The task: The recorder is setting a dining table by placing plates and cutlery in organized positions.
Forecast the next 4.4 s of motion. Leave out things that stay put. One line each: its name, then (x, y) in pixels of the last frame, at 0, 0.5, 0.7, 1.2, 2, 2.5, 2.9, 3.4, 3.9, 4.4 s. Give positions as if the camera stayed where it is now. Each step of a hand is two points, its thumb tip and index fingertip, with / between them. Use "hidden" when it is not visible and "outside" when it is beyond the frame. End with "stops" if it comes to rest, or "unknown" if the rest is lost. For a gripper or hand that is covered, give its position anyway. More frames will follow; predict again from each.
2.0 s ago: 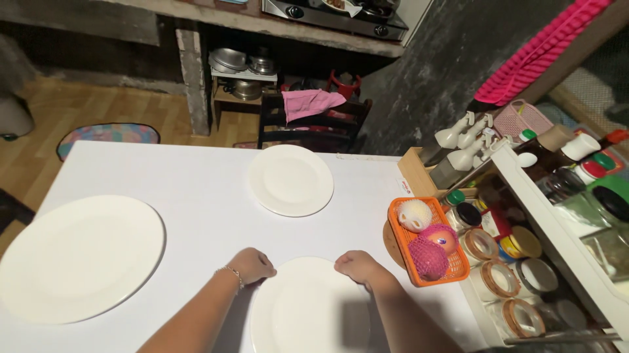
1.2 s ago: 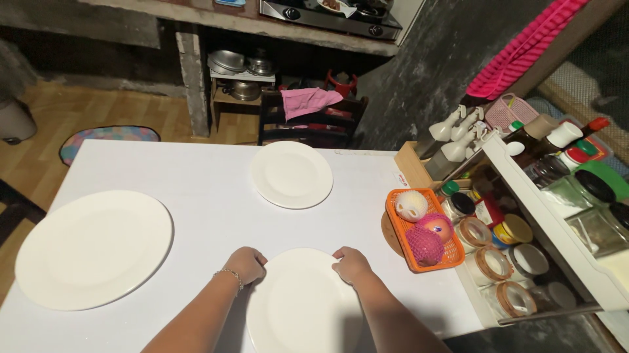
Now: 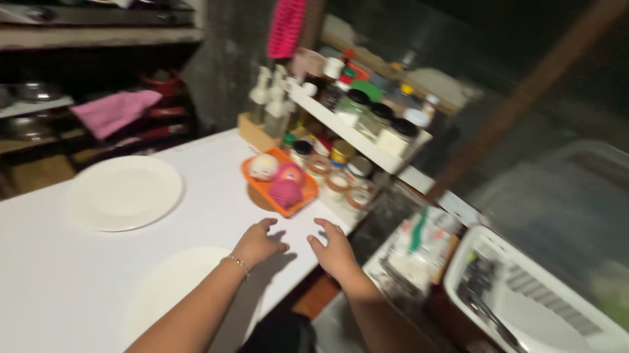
metal spoon: hidden hidden hidden hidden hidden hidden hidden (477, 278) (482, 272) (487, 270)
left hand: (286, 249)/(274, 221) (419, 256)/(409, 234) (459, 266)/(450, 244) (478, 275)/(473, 261) (467, 279)/(464, 275) (469, 276)/(462, 272) (474, 275)/(465, 273) (483, 269)/(473, 267) (477, 273)/(474, 267) (477, 271)/(472, 263)
right hand: (310, 238)/(316, 221) (425, 250)/(433, 231) (465, 257)/(471, 240) (492, 268)/(495, 257) (487, 277)/(482, 272) (479, 277)/(478, 269) (473, 276)/(480, 270) (475, 275)/(480, 271) (479, 274)/(473, 274) (478, 278)/(480, 279)

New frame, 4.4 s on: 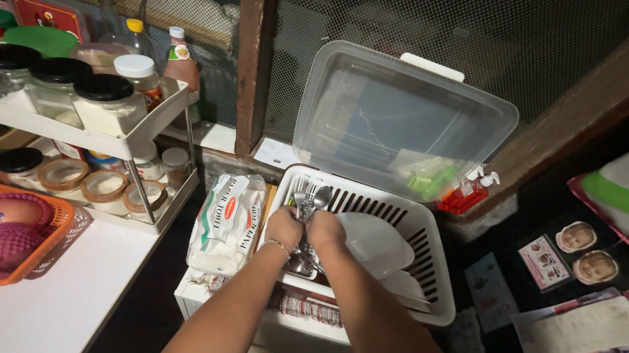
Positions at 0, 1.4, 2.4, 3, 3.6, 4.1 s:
metal fork: (299, 203) (305, 195) (220, 197) outside outside outside
metal spoon: (316, 213) (325, 196) (245, 189) (42, 285) outside outside
left hand: (302, 223)/(298, 216) (307, 198)/(307, 197) (230, 197)/(227, 190) outside outside outside
right hand: (310, 225)/(313, 225) (317, 196)/(316, 197) (250, 183)/(247, 184) (61, 262)/(64, 263) outside outside

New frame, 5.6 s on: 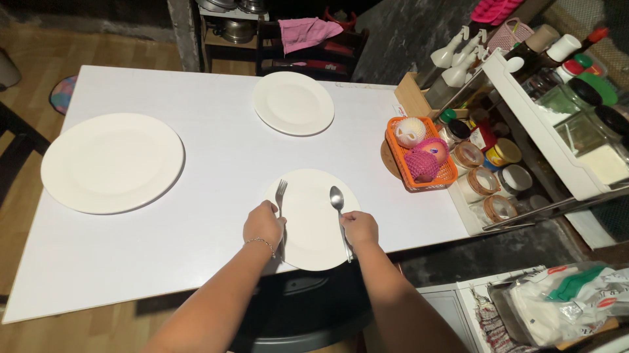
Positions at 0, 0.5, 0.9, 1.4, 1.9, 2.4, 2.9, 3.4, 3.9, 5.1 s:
metal spoon: (341, 222) (341, 221) (342, 221) (342, 204) stops
left hand: (283, 221)/(274, 213) (282, 224)/(271, 213) (283, 223)/(271, 214) (327, 201)/(314, 187) (487, 221)/(475, 204) outside outside (610, 339)/(600, 332) (612, 346)/(609, 341) (624, 347)/(615, 323)
right hand: (342, 219)/(343, 219) (342, 220)/(343, 219) (343, 219)/(346, 217) (370, 200)/(376, 194) (515, 206)/(518, 200) outside outside (625, 345)/(621, 337) (618, 338)/(611, 339) (616, 324)/(607, 321)

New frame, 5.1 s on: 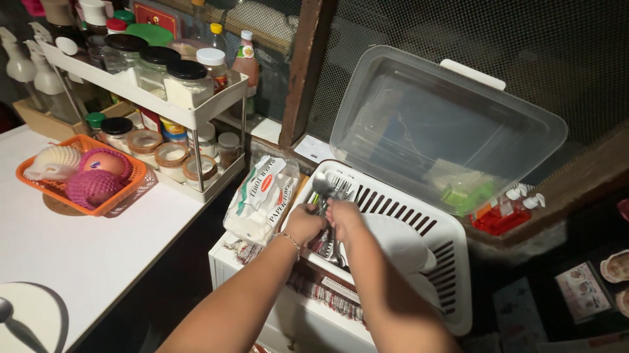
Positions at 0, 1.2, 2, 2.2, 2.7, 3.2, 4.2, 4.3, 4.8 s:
metal fork: (333, 224) (177, 207) outside outside outside outside outside outside outside
metal spoon: hidden (115, 236) outside outside outside outside outside outside outside
left hand: (324, 222)/(316, 208) (156, 249)/(153, 238) outside outside outside outside outside outside outside
right hand: (330, 201)/(327, 204) (177, 204)/(178, 198) outside outside outside outside outside outside outside

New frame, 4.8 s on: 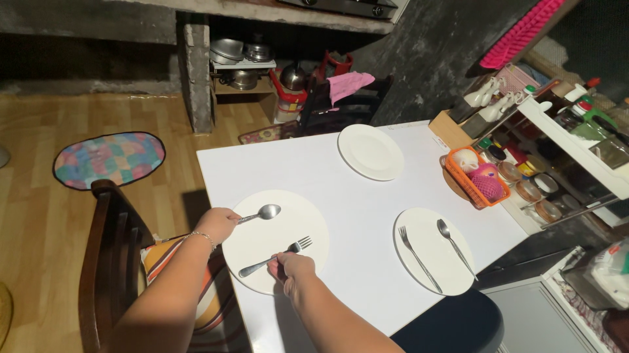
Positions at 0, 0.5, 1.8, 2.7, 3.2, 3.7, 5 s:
metal fork: (276, 257) (274, 254) (258, 224) (260, 224) (263, 220) (266, 214) hidden
metal spoon: (248, 219) (257, 218) (273, 248) (274, 262) (274, 261) (262, 255) hidden
left hand: (236, 221)/(240, 220) (248, 221)/(250, 225) (242, 225)/(249, 222) (240, 226)/(240, 223) (245, 225)/(241, 220) (275, 204)/(260, 175) (620, 269)/(597, 211)
right hand: (280, 253)/(278, 255) (278, 250)/(275, 252) (284, 245)/(274, 245) (282, 257)/(277, 260) (287, 251)/(278, 258) (306, 227)/(298, 238) outside

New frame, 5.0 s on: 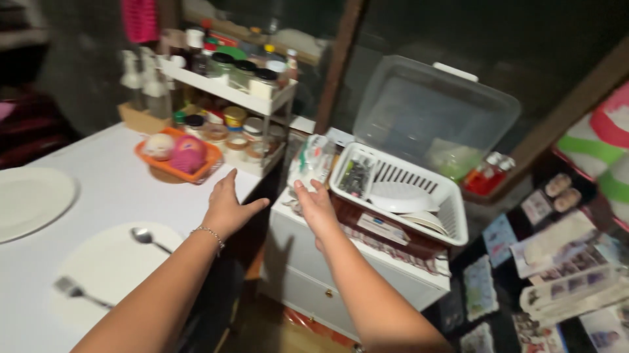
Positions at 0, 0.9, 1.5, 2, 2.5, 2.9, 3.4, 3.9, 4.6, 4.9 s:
left hand: (265, 204)/(231, 169) (343, 182)/(339, 164) (340, 181)/(342, 173) (339, 191)/(339, 192) (340, 193)/(337, 192) (344, 195)/(342, 195) (347, 189)/(342, 194) (345, 187)/(340, 187) stops
right hand: (298, 183)/(312, 182) (371, 178)/(375, 179) (361, 188)/(356, 183) (355, 187)/(353, 183) (354, 191)/(348, 185) (351, 193)/(349, 190) (353, 183)/(353, 185) (347, 183)/(351, 184) stops

